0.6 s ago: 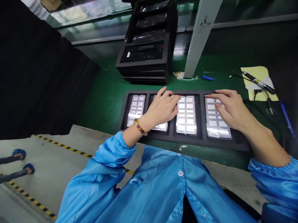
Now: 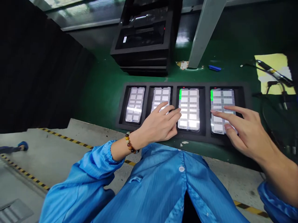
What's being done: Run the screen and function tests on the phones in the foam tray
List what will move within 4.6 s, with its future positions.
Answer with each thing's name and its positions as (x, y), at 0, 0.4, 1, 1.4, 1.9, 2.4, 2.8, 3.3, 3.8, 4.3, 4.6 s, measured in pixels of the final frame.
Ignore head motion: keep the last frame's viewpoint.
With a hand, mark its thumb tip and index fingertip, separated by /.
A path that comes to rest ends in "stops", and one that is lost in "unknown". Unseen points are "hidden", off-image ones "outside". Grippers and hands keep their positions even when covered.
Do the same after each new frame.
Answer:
left hand: (175, 123)/(181, 116) (174, 138)/(182, 130) (178, 142)/(186, 136) (191, 140)/(197, 137) (188, 119)/(201, 117) (190, 105)/(201, 97) (188, 100)/(196, 93) (180, 96)/(183, 94) (184, 106)/(190, 103) (179, 129)/(189, 125) (178, 135)/(188, 133)
right hand: (225, 125)/(213, 113) (228, 144)/(217, 129) (239, 149)/(232, 134) (253, 150)/(246, 135) (250, 129)/(236, 116) (245, 105)/(235, 95) (234, 98)/(225, 89) (237, 96)/(227, 90) (232, 108)/(222, 99) (236, 141)/(225, 124) (238, 148)/(230, 132)

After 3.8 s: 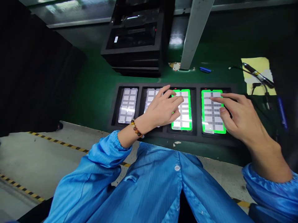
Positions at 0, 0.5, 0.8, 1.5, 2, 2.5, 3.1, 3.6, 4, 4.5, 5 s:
left hand: (176, 107)/(182, 103) (171, 129)/(181, 125) (171, 136)/(180, 134) (174, 127)/(183, 124) (175, 127)/(184, 123) (176, 131)/(183, 128) (172, 124)/(180, 118) (167, 120)/(176, 113) (180, 121)/(188, 114) (183, 117)/(190, 109) (178, 113)/(185, 106)
right hand: (220, 108)/(212, 100) (225, 140)/(214, 124) (227, 146)/(218, 132) (223, 130)/(213, 117) (216, 140)/(206, 126) (221, 138)/(212, 124) (220, 130)/(212, 117) (231, 128)/(221, 115) (219, 124)/(210, 111) (212, 118)/(203, 106) (220, 113)/(212, 103)

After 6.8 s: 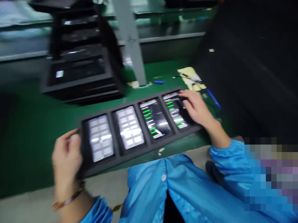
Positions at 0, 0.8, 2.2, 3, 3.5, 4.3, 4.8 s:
left hand: (77, 138)/(76, 133) (99, 132)/(97, 122) (101, 166)/(107, 161) (98, 167)/(104, 156) (112, 168)/(116, 157) (110, 168)/(114, 158) (114, 160)/(118, 146)
right hand: (183, 103)/(177, 97) (132, 121)/(122, 116) (141, 152)/(128, 155) (142, 152)/(128, 153) (157, 145)/(146, 144) (156, 147)/(146, 145) (155, 140)/(144, 136)

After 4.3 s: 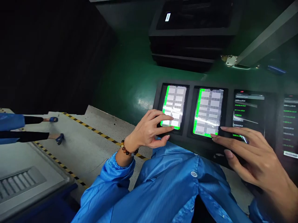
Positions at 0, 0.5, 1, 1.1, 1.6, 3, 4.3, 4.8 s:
left hand: (167, 135)/(174, 129) (172, 131)/(181, 120) (176, 110)/(184, 100) (178, 105)/(185, 94) (167, 93)/(173, 88) (164, 131)/(172, 128) (172, 122)/(177, 114) (162, 116)/(167, 111)
right hand: (227, 149)/(217, 141) (229, 141)/(219, 129) (228, 116)/(221, 102) (227, 110)/(221, 97) (212, 104)/(207, 92) (215, 146)/(204, 135) (218, 132)/(209, 121) (205, 126)/(197, 115)

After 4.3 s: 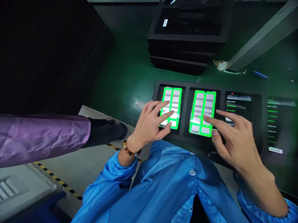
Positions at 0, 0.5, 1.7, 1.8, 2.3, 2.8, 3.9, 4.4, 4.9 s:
black foam tray with four phones: (223, 118) (223, 118) (223, 118) (223, 118) (223, 118) (223, 118) (223, 118) (223, 121) (211, 127)
left hand: (169, 122)/(174, 114) (159, 116)/(164, 112) (170, 109)/(175, 103) (163, 105)/(168, 99) (176, 106)/(181, 96) (170, 102)/(175, 96) (164, 97)/(167, 88) (161, 97)/(159, 88) (156, 118)/(159, 111)
right hand: (212, 131)/(204, 121) (200, 126)/(193, 115) (202, 112)/(194, 101) (206, 110)/(198, 101) (210, 111)/(203, 101) (209, 113)/(200, 103) (228, 129)/(218, 118) outside unknown

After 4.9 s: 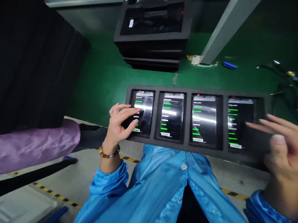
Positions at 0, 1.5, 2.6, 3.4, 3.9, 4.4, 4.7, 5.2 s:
left hand: (137, 119)/(140, 112) (168, 122)/(177, 113) (166, 113)/(174, 103) (165, 115)/(173, 105) (131, 113)/(136, 102) (131, 133)/(138, 124) (133, 133)/(141, 122) (130, 121)/(137, 113)

